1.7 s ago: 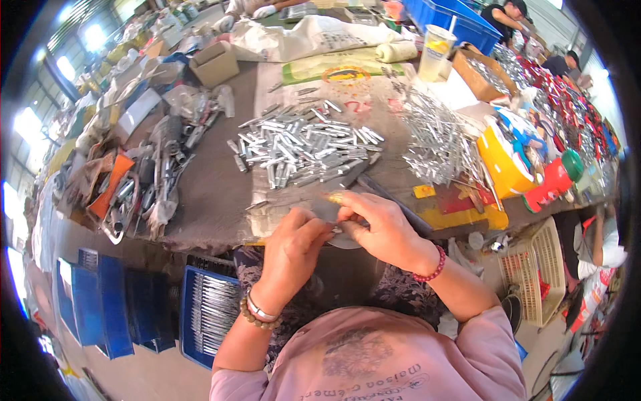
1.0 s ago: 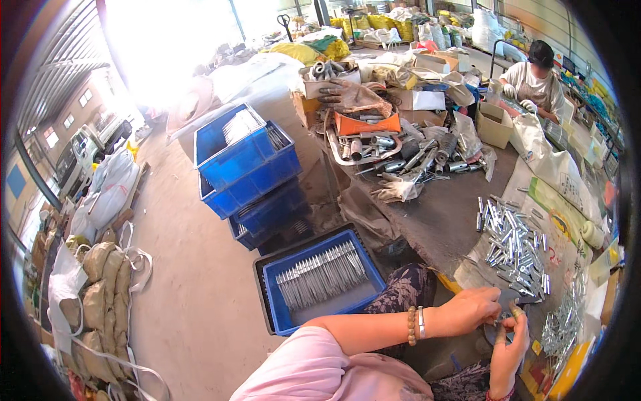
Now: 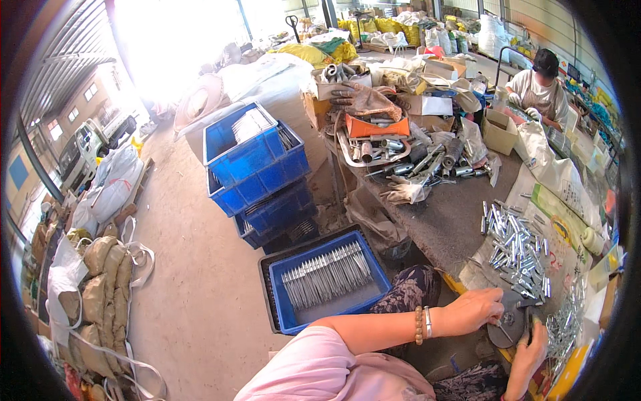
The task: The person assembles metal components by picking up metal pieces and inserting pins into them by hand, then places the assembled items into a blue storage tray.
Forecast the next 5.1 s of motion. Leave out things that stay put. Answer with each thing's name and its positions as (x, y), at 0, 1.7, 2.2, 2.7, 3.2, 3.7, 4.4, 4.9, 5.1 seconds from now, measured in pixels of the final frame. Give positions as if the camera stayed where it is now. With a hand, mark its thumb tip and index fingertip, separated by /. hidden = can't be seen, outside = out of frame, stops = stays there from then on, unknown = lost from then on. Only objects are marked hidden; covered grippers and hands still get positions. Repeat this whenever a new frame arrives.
silver metal cylinder: (498, 324) (486, 321) (479, 319) (328, 256) (294, 271) hidden hidden hidden hidden
silver metal cylinder: hidden hidden hidden hidden hidden hidden (481, 208) (464, 228) (470, 236)
thin metal rod: (507, 335) (476, 345) (465, 344) hidden hidden hidden hidden hidden hidden
left hand: (492, 322)/(490, 317) (472, 325)/(485, 303) (474, 331)/(478, 307) (332, 263)/(330, 252) (298, 275)/(294, 268) (300, 256)/(293, 253) (474, 227)/(478, 216) (459, 230)/(461, 222) (465, 240)/(467, 235)
right hand: (527, 340)/(537, 322) (466, 361)/(473, 355) (455, 357)/(459, 348) (452, 349)/(457, 339) (450, 351)/(452, 342) (450, 354)/(452, 345) (447, 363)/(453, 350) (527, 365)/(532, 361) (550, 364)/(549, 363)

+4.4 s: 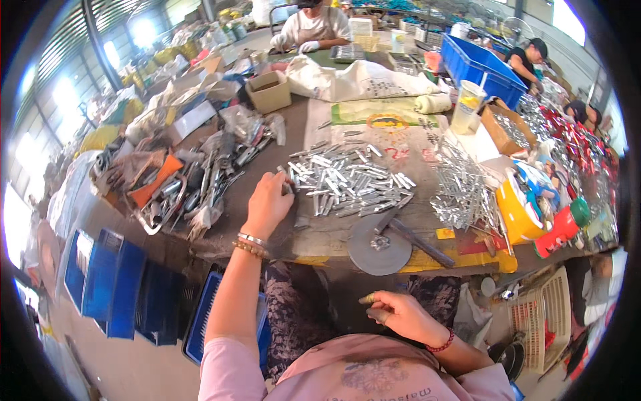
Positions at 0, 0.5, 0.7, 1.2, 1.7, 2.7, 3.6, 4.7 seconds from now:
silver metal cylinder: (282, 174) (280, 204) (285, 209) (331, 228) (381, 248) (359, 256) stops
thin metal rod: hidden hidden hidden hidden (406, 249) (376, 256) (371, 258) (384, 257)
left hand: (289, 195)/(286, 183) (276, 209)/(272, 202) (284, 215)/(281, 211) (373, 254)/(365, 247) (374, 255)/(367, 248) (353, 261)/(355, 250) stops
right hand: (368, 314)/(363, 301) (449, 253)/(451, 247) (479, 225)/(478, 226) (468, 230)/(468, 223) (414, 254)/(413, 249) (393, 262)/(392, 259) (384, 260)/(381, 255) (429, 218)/(432, 212)

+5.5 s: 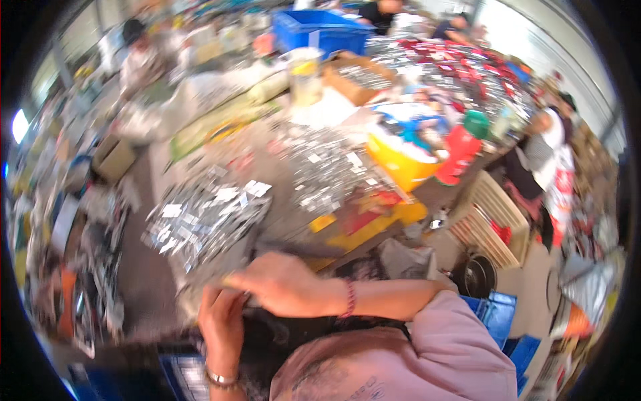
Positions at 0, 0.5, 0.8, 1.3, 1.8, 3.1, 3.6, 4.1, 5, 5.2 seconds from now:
hammer with dark handle: (286, 243) (286, 243) (285, 252) (284, 268) (276, 244) (291, 236) stops
silver metal cylinder: hidden hidden (252, 288) (258, 282) (245, 287) (258, 290) (240, 309) outside hidden hidden
thin metal rod: hidden hidden (275, 276) (273, 274) hidden (280, 310) (264, 327) hidden hidden hidden
left hand: (241, 297)/(240, 294) (236, 295)/(234, 288) (244, 294)/(242, 289) (252, 290)/(249, 284) (240, 296)/(236, 289) (255, 302)/(233, 283) (253, 323)/(222, 304) outside (155, 363)/(150, 363) (166, 305)/(158, 297)
right hand: (254, 289)/(229, 278) (253, 300)/(233, 288) (299, 252)/(296, 248) (309, 279)/(284, 272) (290, 260)/(280, 249) (292, 324)/(286, 324) (286, 333)/(277, 329) (284, 329)/(271, 318) (286, 333)/(271, 331) (287, 340)/(274, 331)

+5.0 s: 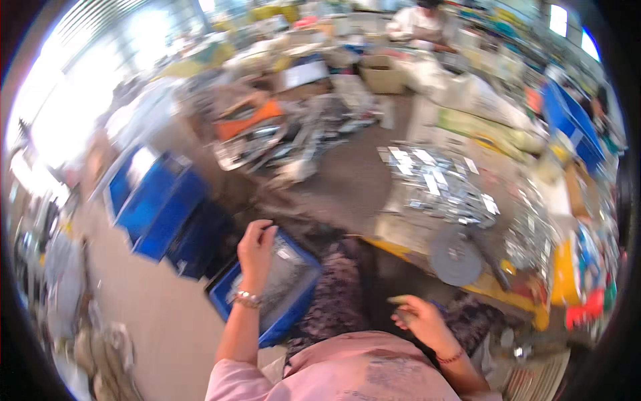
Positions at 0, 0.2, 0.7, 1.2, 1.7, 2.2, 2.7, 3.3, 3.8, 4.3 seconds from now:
silver metal cylinder: hidden hidden hidden (400, 205) (436, 257) (437, 261) stops
thin metal rod: hidden hidden hidden hidden (527, 266) (467, 273) (452, 268) stops
left hand: (274, 228)/(270, 224) (357, 208)/(357, 198) (401, 197)/(397, 177) (393, 209)/(396, 189) (427, 260)/(436, 252) (432, 263)/(436, 256) (429, 262)/(433, 256) stops
right hand: (398, 314)/(390, 301) (397, 318)/(394, 303) (429, 322)/(429, 306) (527, 270)/(526, 267) (524, 269)/(527, 263) (467, 277)/(471, 269) (462, 280)/(463, 274) (460, 275)/(461, 273) (493, 255)/(494, 248) (500, 240)/(502, 238)

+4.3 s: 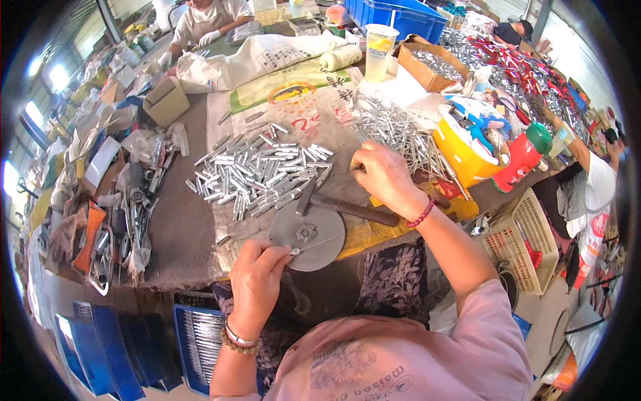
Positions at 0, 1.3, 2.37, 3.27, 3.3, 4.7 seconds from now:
hammer with dark handle: (347, 208) (347, 208) (318, 237) (326, 242) (324, 248) (345, 214)
silver metal cylinder: (293, 252) (296, 249) (295, 250) (296, 250) (295, 252) (284, 264)
thin metal rod: (319, 244) (314, 243) (314, 243) (315, 246) (312, 248) (305, 291)
left hand: (288, 259)/(285, 250) (288, 256)/(287, 248) (289, 258)/(287, 247) (288, 258)/(285, 251) (287, 258)/(285, 251) (287, 279)/(271, 260)
right hand: (356, 173)/(356, 169) (329, 233)/(316, 212) (351, 255)/(323, 240) (351, 259)/(321, 246) (349, 262)/(318, 250) (317, 307)/(309, 297)

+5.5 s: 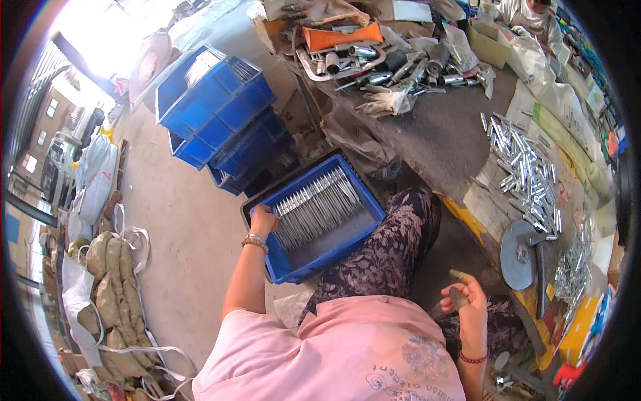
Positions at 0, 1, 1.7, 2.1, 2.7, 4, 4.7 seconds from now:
silver metal cylinder: hidden hidden (490, 171) (496, 235) (498, 242) (498, 252) (497, 253)
left hand: (276, 216)/(269, 209) (435, 155)/(437, 143) (484, 175)/(491, 165) (487, 233)/(499, 224) (492, 244)/(500, 238) (489, 252)/(499, 246) (490, 252)/(499, 246)
right hand: (452, 288)/(452, 275) (453, 298)/(452, 285) (483, 320)/(489, 302) (556, 298)/(560, 295) (556, 300)/(557, 300) (516, 287)/(518, 287) (516, 277)/(517, 277)

